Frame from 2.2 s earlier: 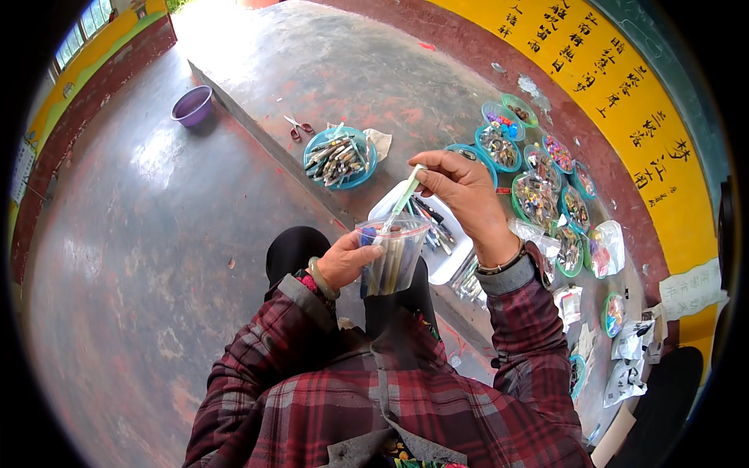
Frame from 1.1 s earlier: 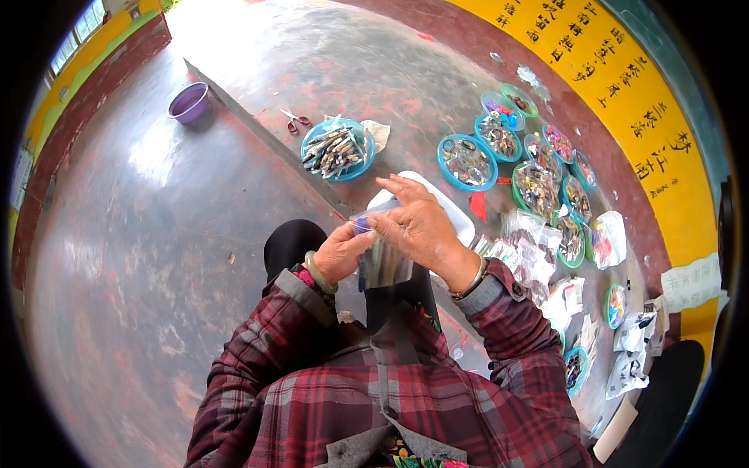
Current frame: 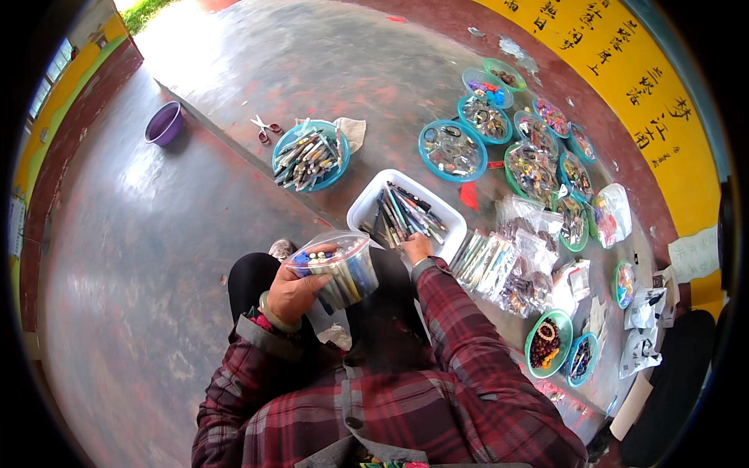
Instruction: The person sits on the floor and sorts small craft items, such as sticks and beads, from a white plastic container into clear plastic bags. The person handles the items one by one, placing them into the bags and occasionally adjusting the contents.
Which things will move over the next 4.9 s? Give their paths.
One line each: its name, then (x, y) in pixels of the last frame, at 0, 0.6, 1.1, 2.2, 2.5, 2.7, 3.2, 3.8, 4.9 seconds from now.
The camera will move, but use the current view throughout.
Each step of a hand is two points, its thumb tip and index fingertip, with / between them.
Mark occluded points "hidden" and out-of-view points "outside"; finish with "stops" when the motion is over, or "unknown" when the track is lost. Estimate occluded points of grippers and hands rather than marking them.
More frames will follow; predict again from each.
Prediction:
clear zip bag of pens: (339, 269) (343, 269) (357, 269) (357, 272) (357, 272) (356, 273) (356, 273) (352, 278) (320, 268)
pink patterned pen: hidden (428, 224) (462, 211) (357, 224) (352, 234) (349, 245) (350, 255) hidden hidden
left hand: (326, 280)/(334, 246) (335, 276)/(344, 244) (347, 272)/(358, 242) (344, 266)/(362, 241) (344, 265)/(362, 241) (343, 263)/(362, 239) (342, 262)/(360, 243) (341, 262)/(357, 236) (310, 279)/(311, 246)
right hand: (402, 242)/(408, 241) (449, 230)/(446, 230) (524, 210)/(521, 197) (379, 180)/(369, 175) (362, 202)/(354, 196) (355, 221)/(347, 220) (352, 238)/(347, 234) (350, 272)/(342, 252) (400, 244)/(402, 240)

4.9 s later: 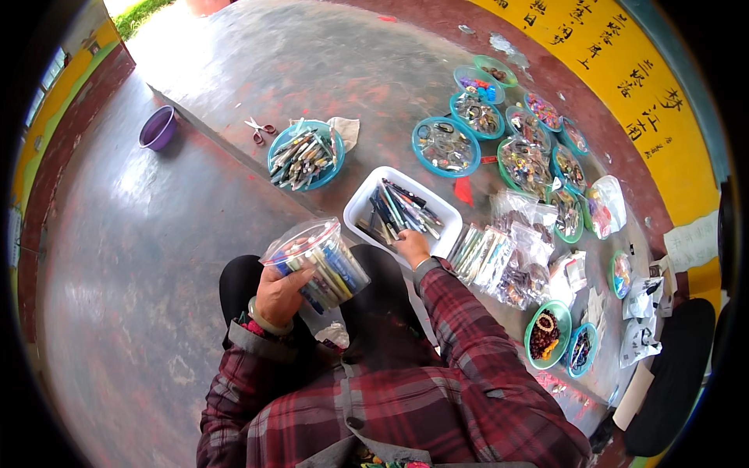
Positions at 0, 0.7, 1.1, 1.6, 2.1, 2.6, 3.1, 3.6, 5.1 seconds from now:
clear zip bag of pens: (320, 264) (332, 268) (358, 264) (359, 264) (360, 266) (358, 269) (357, 271) (357, 271) (312, 261)
black pen with white cap: hidden (398, 225) (456, 191) (385, 212) (362, 220) (344, 239) (345, 240) hidden hidden
left hand: (310, 275)/(310, 242) (328, 276)/(331, 243) (354, 273)/(358, 237) (358, 276)/(362, 234) (361, 276)/(365, 235) (359, 273)/(365, 237) (359, 272)/(362, 241) (358, 272)/(362, 242) (305, 272)/(306, 239)
right hand: (396, 241)/(398, 236) (415, 232)/(420, 229) (499, 196)/(498, 185) (429, 182)/(421, 164) (383, 183)/(372, 169) (349, 224)/(342, 210) (346, 236)/(348, 220) (342, 249)/(342, 237) (402, 240)/(403, 238)

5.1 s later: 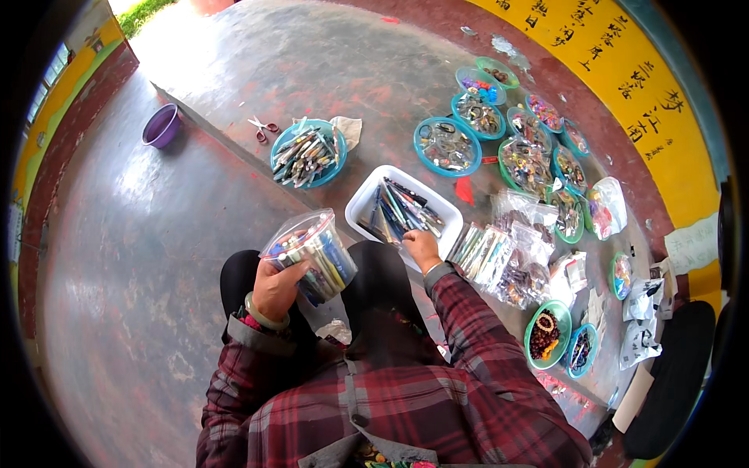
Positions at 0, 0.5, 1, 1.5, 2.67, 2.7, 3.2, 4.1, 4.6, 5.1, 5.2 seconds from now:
clear zip bag of pens: (314, 256) (314, 260) (336, 258) (359, 266) (359, 265) (359, 265) (356, 269) (354, 269) (351, 267) (319, 259) (306, 256)
cream yellow pen: hidden (388, 224) (430, 217) (443, 219) (349, 234) (348, 237) (344, 245) hidden hidden hidden hidden
left hand: (306, 267)/(307, 234) (308, 269)/(309, 238) (331, 265)/(336, 236) (354, 271)/(364, 238) (355, 277)/(364, 237) (355, 277)/(363, 237) (355, 274)/(362, 240) (355, 270)/(360, 237) (353, 266)/(357, 234) (315, 264)/(318, 232) (300, 265)/(302, 230)
right hand: (403, 239)/(404, 236) (393, 237)/(399, 238) (461, 229)/(462, 223) (500, 207)/(501, 184) (359, 215)/(351, 203) (358, 217)/(349, 206) (350, 237)/(346, 224) (347, 253)/(343, 242) (347, 264)/(346, 247) (443, 215)/(441, 206) (441, 222)/(441, 215)

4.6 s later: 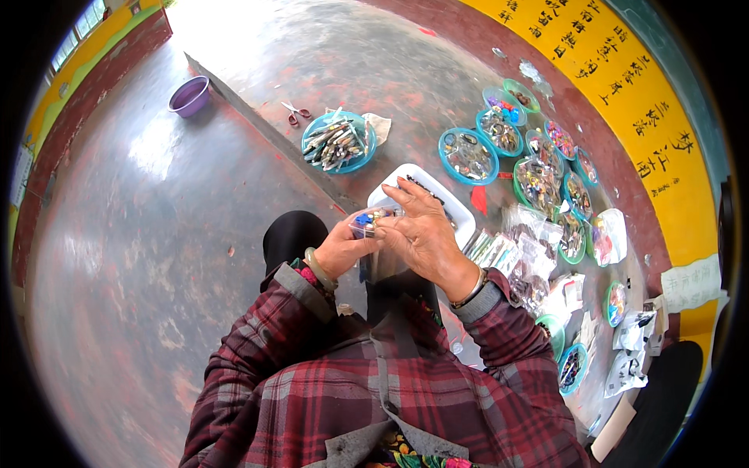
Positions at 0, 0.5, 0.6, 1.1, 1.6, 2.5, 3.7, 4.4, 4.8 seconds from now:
clear zip bag of pens: (378, 243) (351, 229) (340, 225) (313, 235) (314, 238) (343, 241) (401, 257) stops
slim pale pink pen: hidden hidden hidden hidden hidden (428, 235) (450, 224) (414, 232) hidden
left hand: (381, 242)/(388, 214) (348, 233)/(354, 204) (333, 232)/(338, 200) (304, 242)/(307, 212) (308, 243)/(310, 216) (342, 243)/(347, 219) (400, 262)/(418, 235) (400, 255)/(415, 231) (399, 253)/(415, 230)
right hand: (383, 233)/(382, 219) (464, 211)/(463, 203) (459, 220)/(459, 214) (406, 231)/(406, 230) (398, 240)/(406, 240) (441, 239)/(442, 241) (490, 192)/(478, 197) (418, 220)/(421, 219) (413, 233)/(414, 230)

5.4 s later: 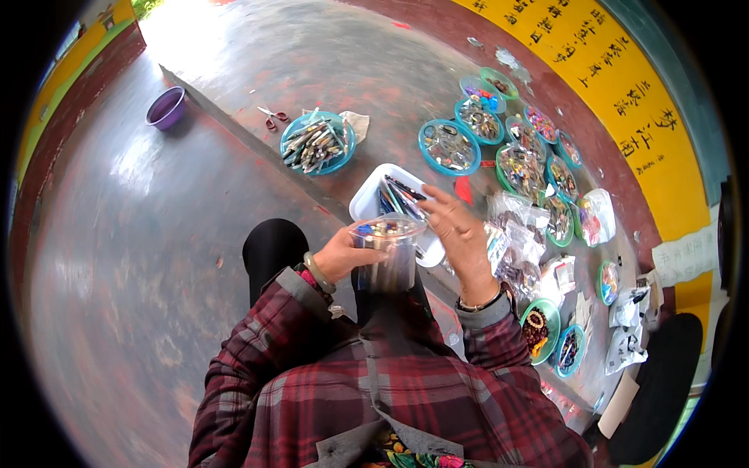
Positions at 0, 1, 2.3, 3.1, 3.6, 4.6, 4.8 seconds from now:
grey pen with white cap: hidden hidden (446, 206) (406, 219) (399, 234) hidden hidden
left hand: (384, 258)/(393, 227) (374, 260)/(379, 228) (383, 264)/(394, 231) (385, 265)/(397, 231) (384, 263)/(396, 228) (380, 268)/(386, 235) (376, 272)/(382, 237)
right hand: (429, 220)/(423, 207) (414, 248)/(413, 249) (478, 189)/(477, 158) (405, 215)/(408, 197) (399, 234)/(403, 222) (470, 203)/(466, 192) (443, 222)/(443, 215)

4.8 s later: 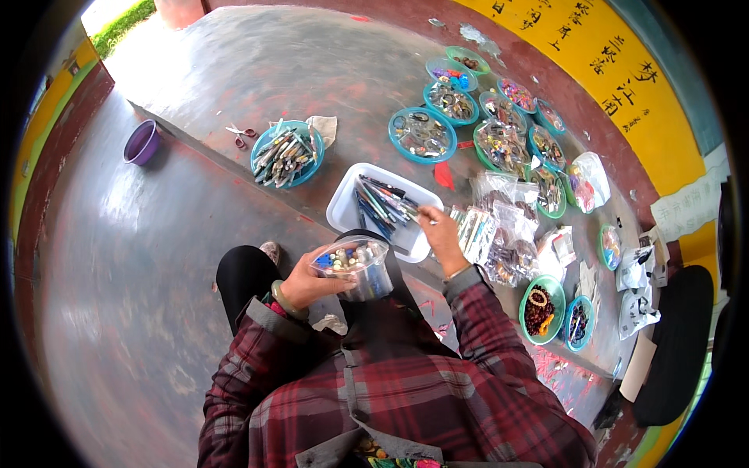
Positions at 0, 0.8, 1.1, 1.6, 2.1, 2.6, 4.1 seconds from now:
all-black pen: hidden hidden (394, 242) (437, 221) (407, 224) (376, 234) hidden
left hand: (351, 283)/(354, 245) (349, 278)/(351, 241) (348, 277)/(350, 241) (350, 263)/(357, 232) (356, 277)/(365, 235) (354, 275)/(368, 233) (320, 240)/(366, 230)
right hand: (422, 216)/(421, 208) (400, 249)/(401, 250) (400, 244)/(400, 245) (470, 219)/(468, 212) (456, 204)/(455, 180) (391, 213)/(385, 192) (361, 280)/(356, 257)

